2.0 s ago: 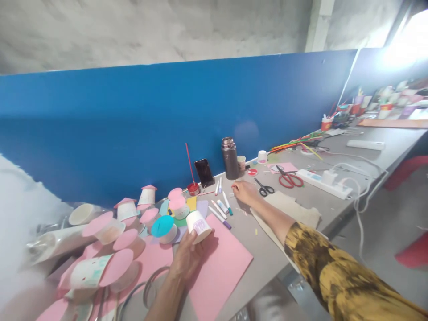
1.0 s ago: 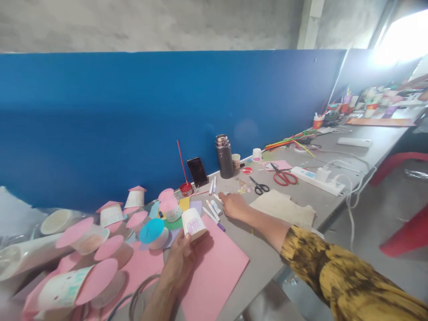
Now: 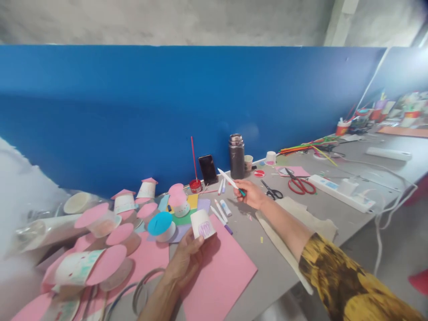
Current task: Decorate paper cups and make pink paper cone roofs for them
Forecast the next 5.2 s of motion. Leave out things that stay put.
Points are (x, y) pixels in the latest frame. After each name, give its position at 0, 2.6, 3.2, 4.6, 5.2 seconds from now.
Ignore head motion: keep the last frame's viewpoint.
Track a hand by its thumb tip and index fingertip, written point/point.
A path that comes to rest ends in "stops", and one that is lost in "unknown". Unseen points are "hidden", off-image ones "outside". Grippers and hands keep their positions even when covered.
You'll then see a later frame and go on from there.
white paper cup with purple drawing: (203, 225) (194, 221) (186, 216) (190, 216) (198, 221)
white marker with teal cap: (232, 183) (268, 158) (217, 205) (223, 209) (225, 192)
left hand: (204, 234)/(203, 218) (189, 225)/(195, 219) (179, 224)/(187, 224) (179, 225)/(193, 219) (184, 225)/(205, 221)
right hand: (233, 185)/(229, 184) (276, 145)/(276, 155) (218, 201)/(219, 202) (219, 207)/(221, 211) (223, 193)/(220, 190)

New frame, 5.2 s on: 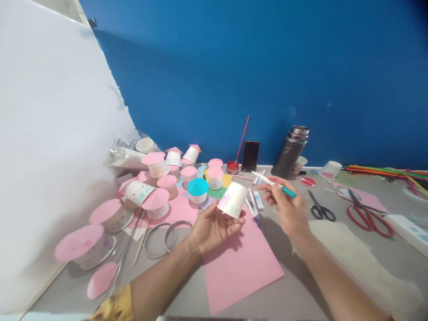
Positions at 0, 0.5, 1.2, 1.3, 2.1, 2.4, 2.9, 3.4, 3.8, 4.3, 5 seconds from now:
white paper cup with purple drawing: (233, 200) (244, 203) (226, 191) (225, 191) (230, 194) (229, 192) (229, 193) (239, 202) (247, 205) (231, 195) (233, 197)
white marker with teal cap: (274, 185) (264, 193) (264, 205) (262, 206) (267, 205) (266, 206) (268, 205) (269, 187) (264, 193) (269, 208) (263, 213)
left hand: (220, 197)/(239, 202) (233, 212)/(237, 218) (217, 201)/(220, 201) (217, 201)/(220, 201) (221, 204)/(223, 204) (219, 203)/(220, 203) (218, 203)/(218, 204) (225, 207)/(226, 210) (239, 215)/(241, 217) (222, 206)/(226, 204) (225, 209)/(227, 209)
right hand: (273, 184)/(267, 180) (251, 196)/(255, 184) (258, 206)/(258, 204) (256, 207)/(254, 206) (260, 204)/(259, 207) (260, 203)/(260, 207) (264, 200)/(264, 208) (263, 190)/(262, 182) (251, 197)/(256, 187) (262, 209)/(256, 204) (252, 210)/(250, 211)

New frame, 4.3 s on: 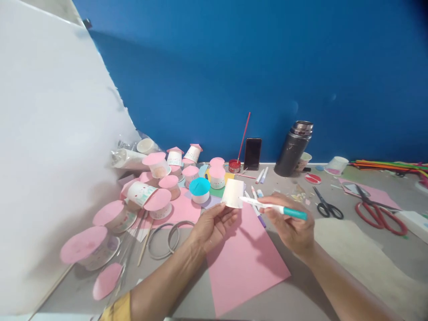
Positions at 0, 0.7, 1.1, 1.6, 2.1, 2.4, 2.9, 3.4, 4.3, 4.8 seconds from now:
white paper cup with purple drawing: (233, 193) (236, 196) (234, 196) (234, 196) (243, 204) (249, 205) (235, 195) (234, 193) (236, 197) (247, 207)
white marker with teal cap: (274, 207) (267, 212) (266, 213) (270, 210) (279, 186) (270, 191) (285, 194) (267, 213) (274, 207) (270, 192)
left hand: (225, 205)/(228, 203) (228, 208)/(230, 208) (225, 208)/(228, 207) (225, 208)/(226, 207) (230, 212)/(233, 212) (236, 214)/(240, 215) (226, 206)/(230, 205) (226, 207)/(229, 206) (224, 207)/(227, 207) (231, 212)/(234, 214)
right hand: (266, 208)/(259, 203) (256, 209)/(253, 211) (258, 208)/(254, 211) (260, 206)/(258, 209) (270, 187)/(269, 178) (257, 195)/(259, 185) (279, 192)/(269, 188) (255, 209)/(253, 210) (262, 204)/(260, 207) (259, 195)/(259, 182)

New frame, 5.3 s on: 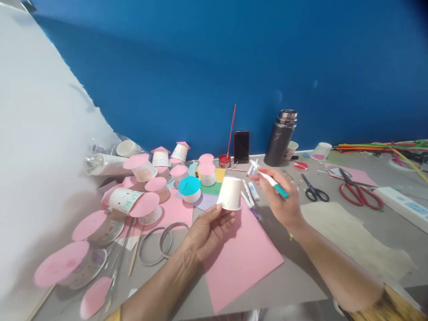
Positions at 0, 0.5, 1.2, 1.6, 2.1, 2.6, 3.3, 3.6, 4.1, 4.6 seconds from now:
white paper cup with purple drawing: (230, 193) (223, 190) (226, 192) (224, 191) (229, 194) (237, 201) (224, 191) (223, 193) (225, 191) (227, 194)
white marker with teal cap: (270, 179) (257, 203) (267, 199) (261, 200) (272, 181) (259, 188) (256, 211) (253, 208) (257, 205) (253, 209)
left hand: (221, 206)/(225, 206) (215, 204)/(219, 202) (216, 205)/(219, 204) (216, 205)/(217, 203) (229, 213)/(230, 215) (237, 217)/(236, 216) (217, 204)/(219, 205) (220, 203)/(220, 206) (224, 206)/(226, 213) (225, 210)/(226, 219)
right hand: (259, 181)/(256, 172) (245, 205)/(241, 203) (252, 198)/(247, 199) (250, 200)/(248, 204) (261, 178)/(257, 175) (246, 193)/(247, 180) (245, 209)/(238, 208) (243, 207)/(238, 207) (245, 204)/(242, 205) (243, 206)/(240, 208)

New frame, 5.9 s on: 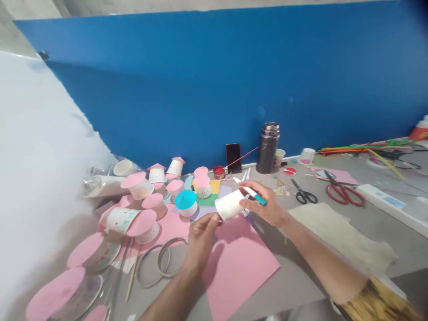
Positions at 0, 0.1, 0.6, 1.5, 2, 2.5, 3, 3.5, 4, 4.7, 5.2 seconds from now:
white paper cup with purple drawing: (230, 205) (227, 206) (223, 206) (217, 203) (222, 196) (234, 201) (237, 198) (236, 198) (234, 197) (234, 207) (235, 209)
white marker with teal cap: (250, 191) (246, 193) (258, 182) (321, 183) stops
left hand: (221, 216)/(225, 219) (217, 214)/(220, 218) (215, 212)/(210, 209) (209, 208)/(207, 208) (213, 202)/(210, 205) (223, 209)/(224, 214) (224, 211)/(214, 199) (225, 209)/(224, 214) (220, 207)/(220, 215) (217, 206)/(218, 214) (223, 213)/(223, 216)
right hand: (240, 201)/(238, 186) (237, 204)/(237, 188) (260, 197)/(256, 174) (263, 198)/(268, 203) (256, 193)/(258, 201) (245, 210)/(241, 187) (249, 206)/(242, 191) (248, 207)/(242, 191) (243, 211)/(241, 190) (242, 216)/(240, 195) (243, 211)/(242, 197)

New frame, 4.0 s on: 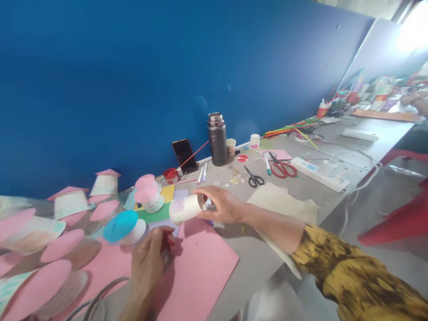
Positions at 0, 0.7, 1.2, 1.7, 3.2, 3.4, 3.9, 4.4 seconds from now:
white paper cup with purple drawing: (185, 209) (188, 219) (188, 221) (165, 213) (165, 214) stops
white marker with purple cap: (209, 222) (209, 222) (209, 222) (209, 222) (192, 203) (201, 196) (198, 219) (194, 223)
left hand: (167, 227)/(173, 234) (162, 228)/(170, 233) (172, 233)/(177, 234) (155, 231)/(158, 230) (158, 227)/(160, 228) (157, 228)/(159, 230) (158, 228)/(157, 232) (160, 230)/(162, 232)
right hand: (198, 221)/(193, 197) (197, 227)/(193, 203) (196, 221)/(196, 204) (208, 201)/(210, 206) (206, 204)/(198, 201) (208, 196)/(205, 195) (212, 216)/(205, 219) (192, 155)/(195, 155)

